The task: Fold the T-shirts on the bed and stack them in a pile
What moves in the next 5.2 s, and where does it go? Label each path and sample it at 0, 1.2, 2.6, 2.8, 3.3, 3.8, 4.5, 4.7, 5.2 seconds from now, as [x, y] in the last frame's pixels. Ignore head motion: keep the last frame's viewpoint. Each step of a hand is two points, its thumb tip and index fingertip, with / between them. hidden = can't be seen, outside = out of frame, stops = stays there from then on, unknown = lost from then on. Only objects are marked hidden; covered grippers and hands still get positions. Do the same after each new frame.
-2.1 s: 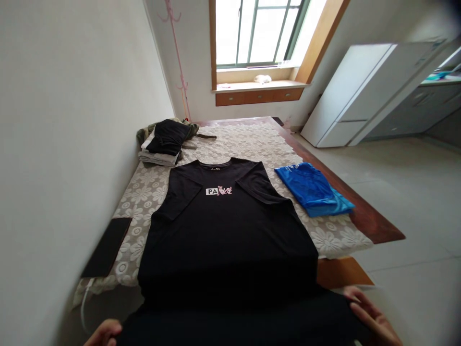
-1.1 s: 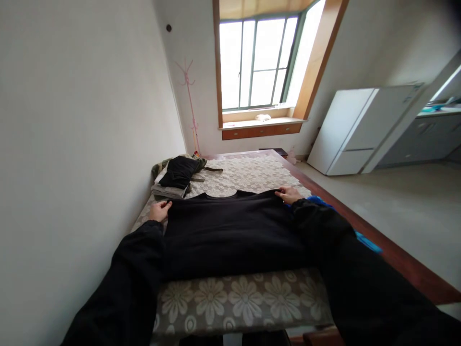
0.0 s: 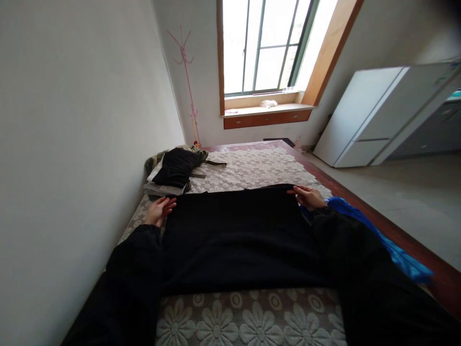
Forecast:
black T-shirt: [238, 238] [237, 237] [237, 244] [239, 246] [240, 251] [251, 305] [248, 291] [246, 292] [245, 294]
left hand: [170, 198]/[170, 199] [180, 211]/[171, 196] [150, 301]/[148, 283] [151, 297]/[146, 288] [151, 302]/[143, 310] outside [173, 233]/[169, 229] [169, 231]/[166, 230] [166, 225]/[162, 224]

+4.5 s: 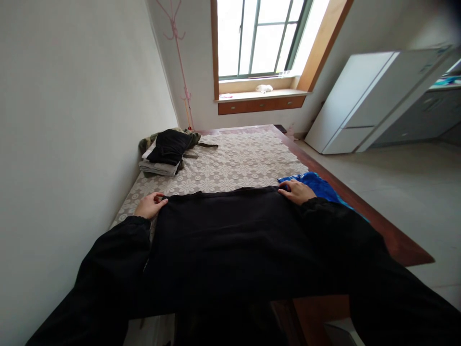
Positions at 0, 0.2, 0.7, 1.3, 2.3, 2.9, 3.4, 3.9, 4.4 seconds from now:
left hand: [167, 201]/[164, 199] [164, 199]/[161, 199] [161, 194]/[158, 194] [163, 197]/[163, 191] [217, 259]/[217, 236] [194, 258]/[187, 232] [221, 238]/[221, 219] [211, 237]/[212, 218] [205, 213]/[204, 198]
right hand: [278, 190]/[280, 188] [281, 187]/[282, 186] [283, 184]/[287, 184] [282, 187]/[283, 180] [238, 257]/[233, 235] [275, 248]/[277, 225] [226, 232]/[224, 214] [244, 225]/[243, 209] [247, 208]/[249, 195]

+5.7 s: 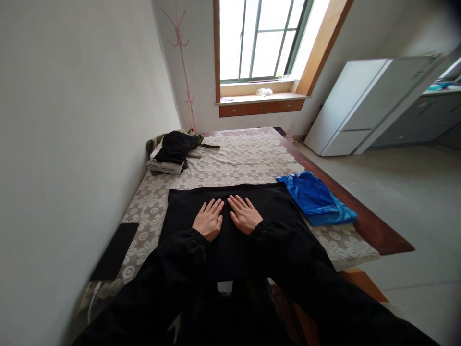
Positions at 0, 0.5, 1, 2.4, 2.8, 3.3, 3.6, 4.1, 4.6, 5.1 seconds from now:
left hand: [221, 217]/[224, 203] [186, 205]/[183, 194] [216, 216]/[217, 201] [225, 236]/[227, 216] [193, 227]/[195, 211] [174, 237]/[173, 219] [219, 248]/[219, 227] [223, 266]/[226, 241] [224, 279]/[226, 245] [211, 275]/[218, 247]
right hand: [231, 214]/[227, 199] [267, 196]/[270, 186] [232, 212]/[227, 199] [228, 232]/[224, 214] [268, 218]/[265, 203] [284, 224]/[284, 205] [237, 249]/[233, 226] [224, 270]/[224, 236] [225, 278]/[224, 239] [261, 273]/[255, 237]

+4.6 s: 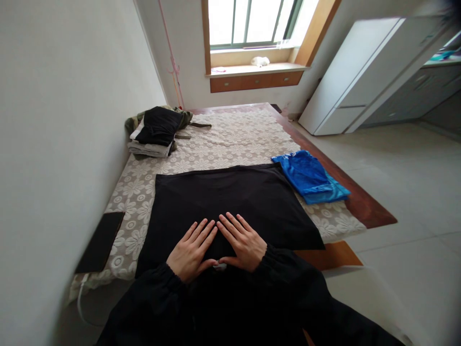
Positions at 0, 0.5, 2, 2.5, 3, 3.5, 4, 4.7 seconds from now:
black T-shirt: [223, 211] [223, 211] [227, 211] [225, 212] [225, 214] [225, 211] [226, 189] [221, 185]
left hand: [218, 263]/[219, 230] [204, 260]/[211, 233] [161, 262]/[169, 242] [137, 276]/[141, 262] [132, 275]/[140, 269] [136, 267]/[139, 263] [146, 182]/[145, 182] [159, 173]/[154, 174]
right hand: [219, 262]/[217, 224] [254, 254]/[250, 220] [301, 238]/[296, 215] [323, 245]/[313, 236] [326, 238]/[314, 234] [327, 238]/[318, 232] [292, 167]/[292, 172] [276, 165]/[279, 161]

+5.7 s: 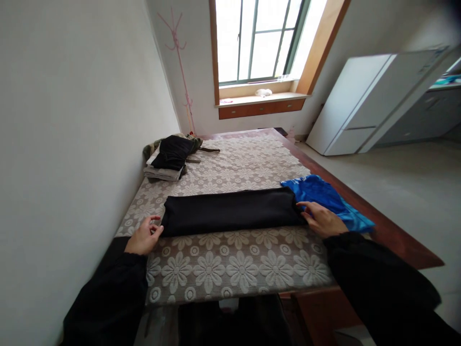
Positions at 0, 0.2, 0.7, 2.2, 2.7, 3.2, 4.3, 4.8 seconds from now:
left hand: [162, 226]/[160, 220] [185, 212]/[188, 206] [220, 197]/[222, 194] [222, 207]/[226, 199] [224, 211]/[227, 197] stops
right hand: [303, 211]/[296, 205] [272, 201]/[266, 195] [230, 198]/[228, 189] [231, 209]/[224, 197] stops

